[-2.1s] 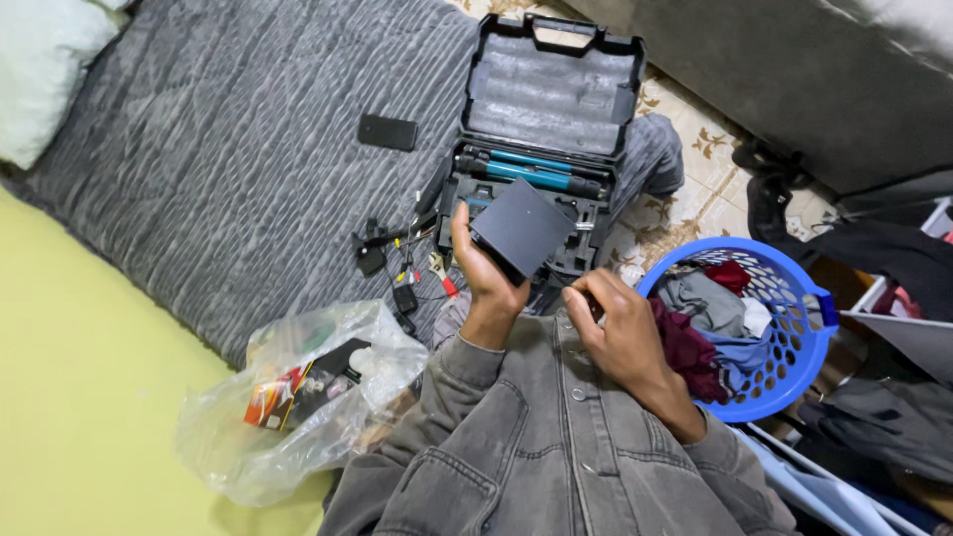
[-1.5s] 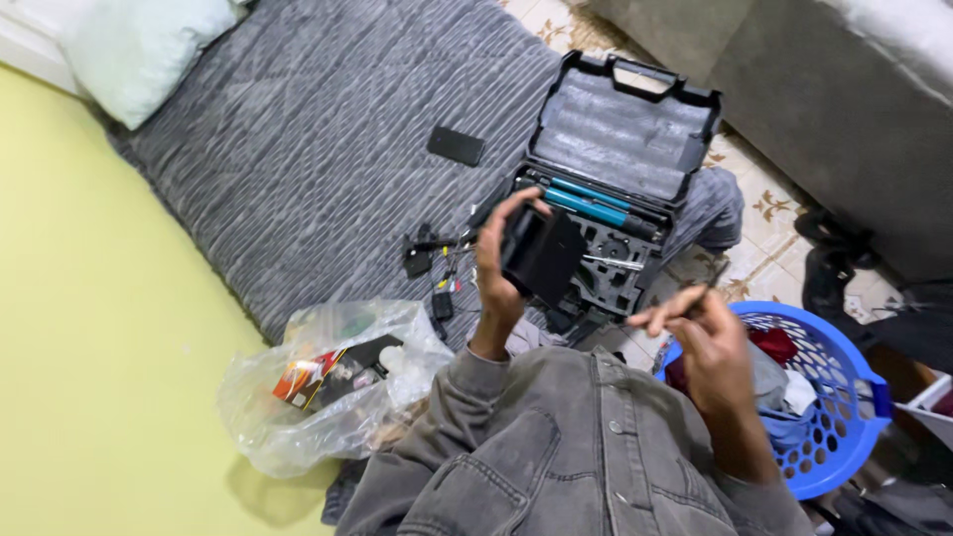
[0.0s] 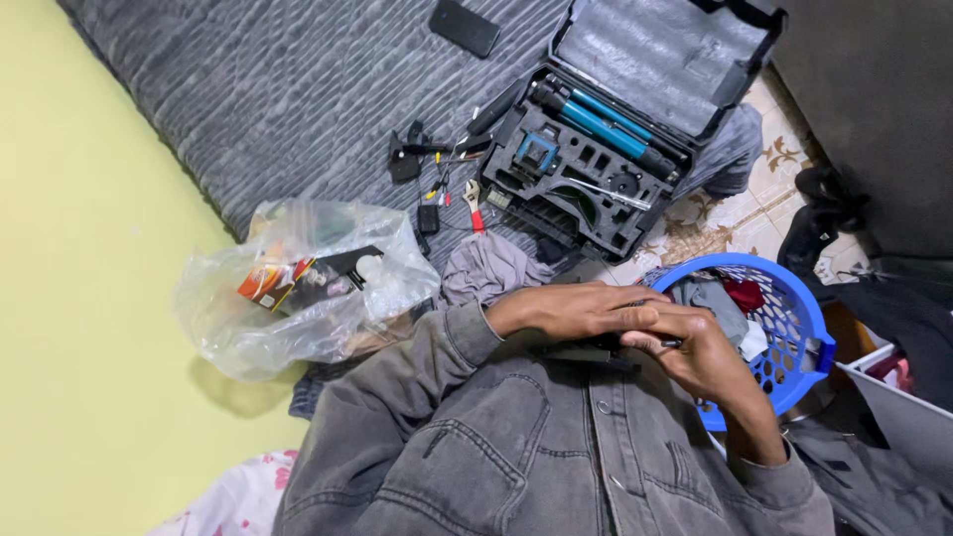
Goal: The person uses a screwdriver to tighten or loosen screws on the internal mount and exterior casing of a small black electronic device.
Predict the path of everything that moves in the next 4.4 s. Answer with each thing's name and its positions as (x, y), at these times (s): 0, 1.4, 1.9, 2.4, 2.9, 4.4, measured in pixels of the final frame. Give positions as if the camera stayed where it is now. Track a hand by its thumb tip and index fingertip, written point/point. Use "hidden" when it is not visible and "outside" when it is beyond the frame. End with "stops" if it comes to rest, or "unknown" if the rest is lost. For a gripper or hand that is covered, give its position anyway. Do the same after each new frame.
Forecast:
black folding device with square ribbed top: (593, 348) (669, 238) (700, 243) (714, 283) (706, 281) (638, 294)
thin black stick tool: (664, 341) (763, 276) (763, 288) (771, 312) (778, 288) (716, 290)
left hand: (646, 314)/(669, 306) (623, 214)/(651, 206) (662, 261)/(665, 226) (686, 265)/(708, 231) (687, 244)/(684, 239) (631, 267)/(638, 261)
right hand: (622, 340)/(615, 320) (701, 240)/(709, 241) (729, 245)/(741, 225) (726, 284)/(739, 250) (733, 261)/(720, 244) (668, 270)/(657, 259)

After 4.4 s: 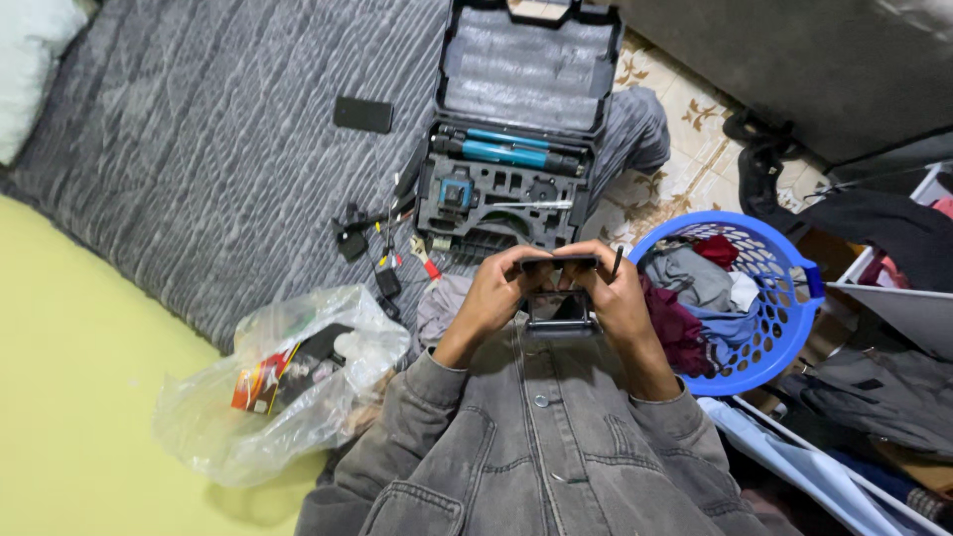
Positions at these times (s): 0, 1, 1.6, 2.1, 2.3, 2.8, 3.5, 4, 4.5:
black folding device with square ribbed top: (557, 293) (405, 320) (411, 390) (419, 326) (419, 294) (388, 234) (353, 255) (356, 258) (372, 253)
clear-handled screwdriver: (536, 204) (536, 204) (536, 204) (514, 203) (531, 200) (531, 213) (471, 279) (464, 294) (464, 302)
thin black stick tool: (616, 264) (523, 256) hidden hidden hidden hidden hidden hidden hidden
left hand: (543, 272)/(549, 264) (401, 320)/(398, 308) (395, 380)/(410, 376) (359, 317)/(411, 295) (368, 297)/(399, 278) (371, 276)/(371, 238) (401, 290)/(325, 272) (413, 300)/(329, 277) (399, 308)/(334, 271)
right hand: (568, 262)/(558, 256) (499, 261)/(497, 273) (478, 213)/(478, 196) (515, 189)/(519, 187) (522, 193)/(526, 192) (542, 218)/(536, 206) (467, 277)/(448, 260) (487, 311)/(451, 284) (487, 325)/(449, 286)

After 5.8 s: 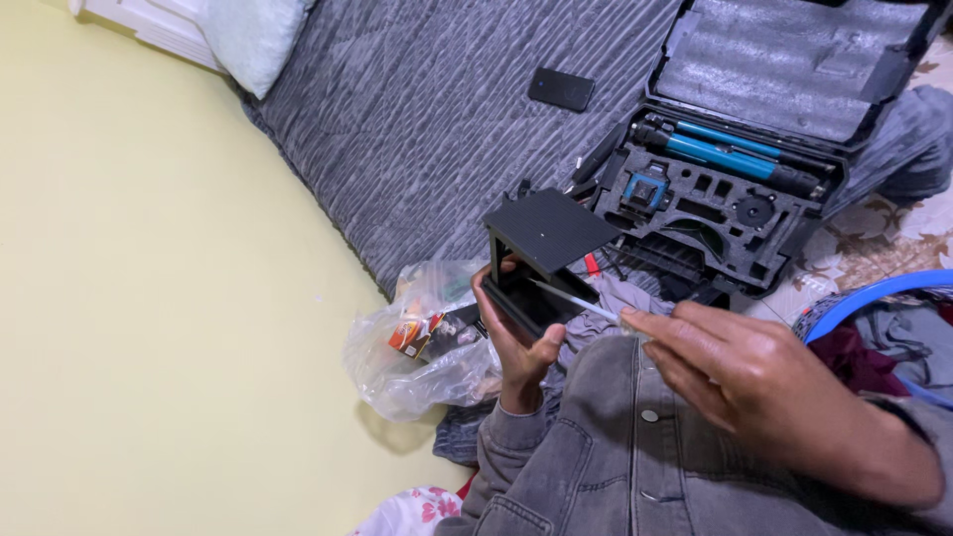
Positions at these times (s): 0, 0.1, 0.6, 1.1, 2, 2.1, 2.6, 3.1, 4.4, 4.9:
black folding device with square ribbed top: (545, 256) (548, 259) (501, 252) (547, 237) (590, 245) (592, 242) (531, 242) (538, 275) (563, 263) (576, 234)
clear-handled screwdriver: (622, 319) (628, 316) (679, 306) (690, 292) (710, 268) (705, 264) (741, 267) (682, 295) (670, 308) (679, 265)
left hand: (558, 324)/(506, 262) (556, 327)/(505, 260) (465, 306)/(495, 234) (484, 258)/(532, 217) (526, 258)/(545, 198) (529, 254)/(546, 199) (497, 243)/(569, 207) (516, 246)/(598, 227) (540, 234)/(624, 224) (536, 237)/(584, 206)
right hand: (652, 364)/(626, 311) (659, 358)/(628, 303) (710, 338)/(696, 296) (711, 290)/(706, 287) (722, 252)/(708, 257) (720, 252)/(708, 254) (763, 271)/(772, 257) (690, 299)/(696, 296) (662, 318)/(666, 306) (681, 264)/(672, 255)

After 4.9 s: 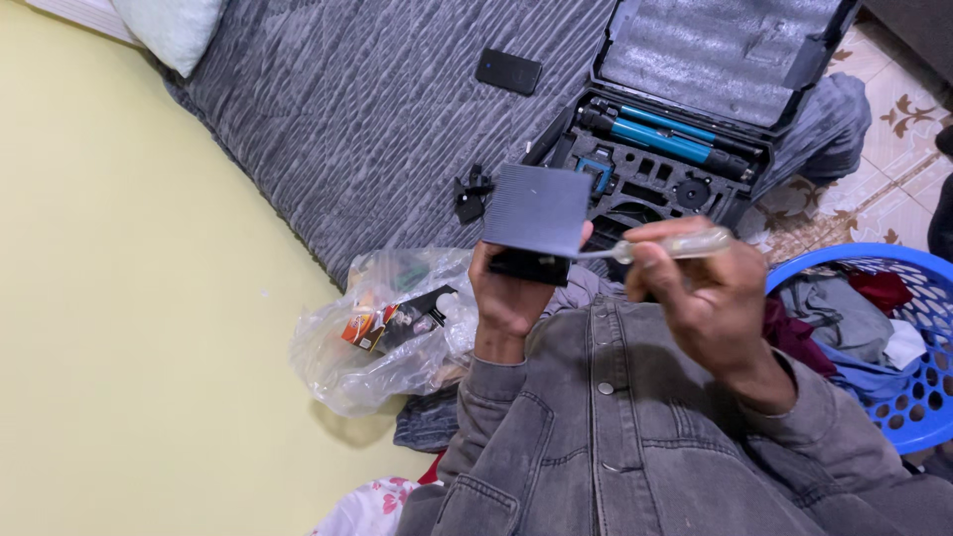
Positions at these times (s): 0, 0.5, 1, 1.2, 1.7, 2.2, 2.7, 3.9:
black folding device with square ribbed top: (535, 220) (527, 205) (466, 198) (477, 198) (521, 214) (505, 195) (510, 197) (540, 206)
clear-handled screwdriver: (637, 250) (600, 262) (629, 277) (620, 291) (630, 294) (615, 296) (624, 283) (644, 287)
left hand: (494, 223)/(542, 191) (445, 234)/(511, 188) (432, 211)/(457, 189) (436, 206)/(472, 181) (459, 195)/(508, 158) (440, 196)/(487, 152) (452, 199)/(500, 168) (481, 195)/(534, 174)
right hand: (640, 249)/(630, 240) (599, 272)/(591, 250) (654, 304)/(641, 277) (643, 315)/(623, 280) (642, 310)/(617, 272) (629, 326)/(607, 281) (644, 314)/(623, 269) (664, 315)/(642, 279)

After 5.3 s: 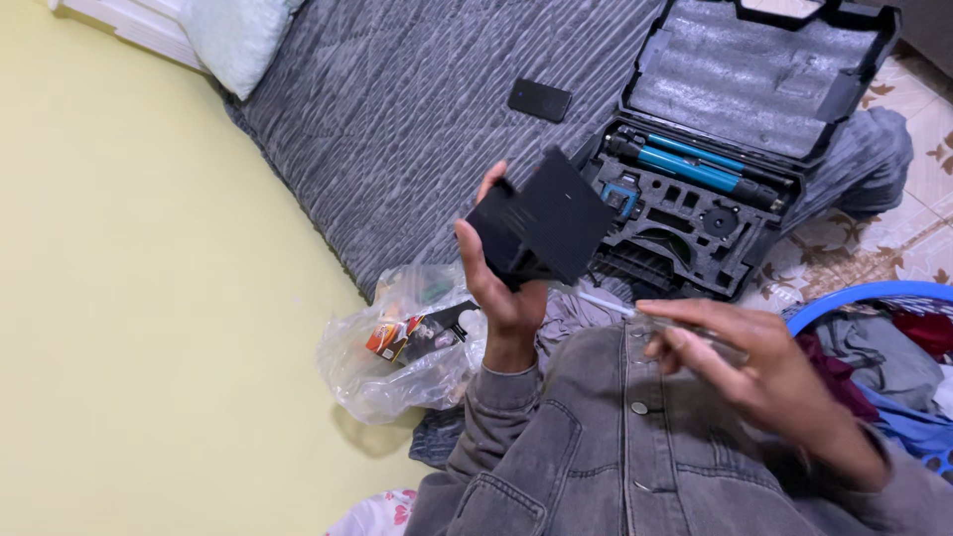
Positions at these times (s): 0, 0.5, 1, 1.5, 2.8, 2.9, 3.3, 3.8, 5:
black folding device with square ribbed top: (542, 220) (562, 290) (554, 282) (485, 230) (531, 211) (531, 211) (535, 214) (539, 214) (518, 227)
clear-handled screwdriver: (649, 320) (628, 348) (622, 345) (637, 302) (609, 298) (608, 297) (616, 297) (622, 290) (664, 300)
left hand: (452, 224)/(499, 167) (457, 311)/(535, 197) (449, 296)/(521, 199) (419, 239)/(479, 193) (446, 228)/(517, 178) (445, 230)/(514, 178) (448, 225)/(510, 189) (453, 221)/(514, 191) (464, 278)/(469, 186)
right hand: (675, 341)/(646, 304) (644, 378)/(621, 342) (636, 372)/(620, 343) (657, 344)/(632, 290) (632, 333)/(608, 288) (629, 336)/(609, 289) (636, 333)/(615, 289) (649, 326)/(620, 283) (686, 337)/(672, 291)

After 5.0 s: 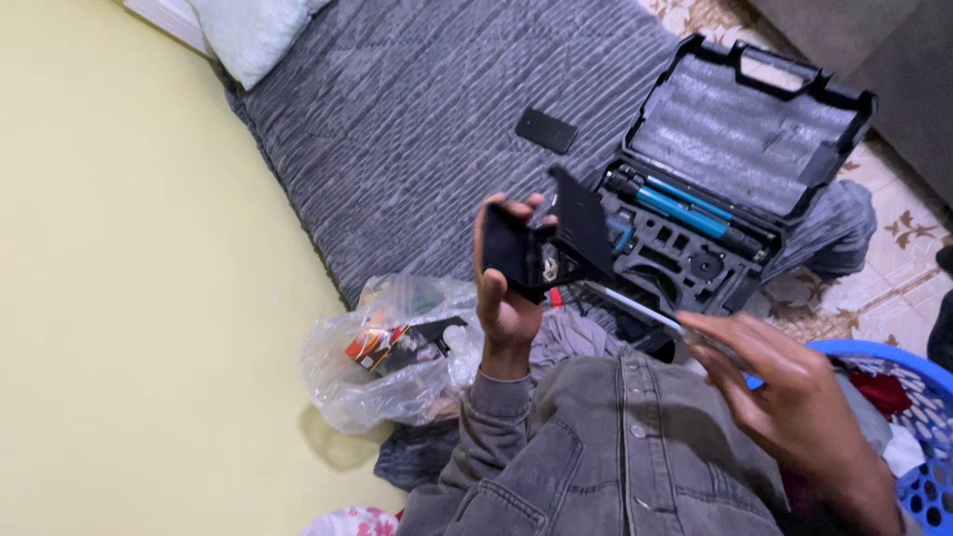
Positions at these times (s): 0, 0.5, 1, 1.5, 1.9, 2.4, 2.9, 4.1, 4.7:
black folding device with square ribbed top: (548, 238) (647, 270) (648, 286) (533, 247) (523, 248) (515, 255) (524, 262) (543, 259) (535, 252)
clear-handled screwdriver: (677, 326) (716, 267) (709, 273) (651, 324) (615, 316) (585, 317) (589, 317) (609, 310) (631, 311)
left hand: (494, 281)/(499, 194) (654, 344)/(594, 230) (569, 247)/(655, 252) (487, 247)/(540, 232) (465, 261)/(511, 235) (451, 275)/(496, 238) (458, 275)/(502, 247) (476, 264)/(540, 252) (475, 261)/(531, 223)
right hand: (695, 364)/(687, 318) (678, 322)/(723, 271) (701, 276)/(712, 257) (677, 360)/(660, 309) (642, 359)/(620, 303) (613, 368)/(586, 305) (621, 368)/(591, 318) (658, 356)/(616, 303) (663, 356)/(634, 302)

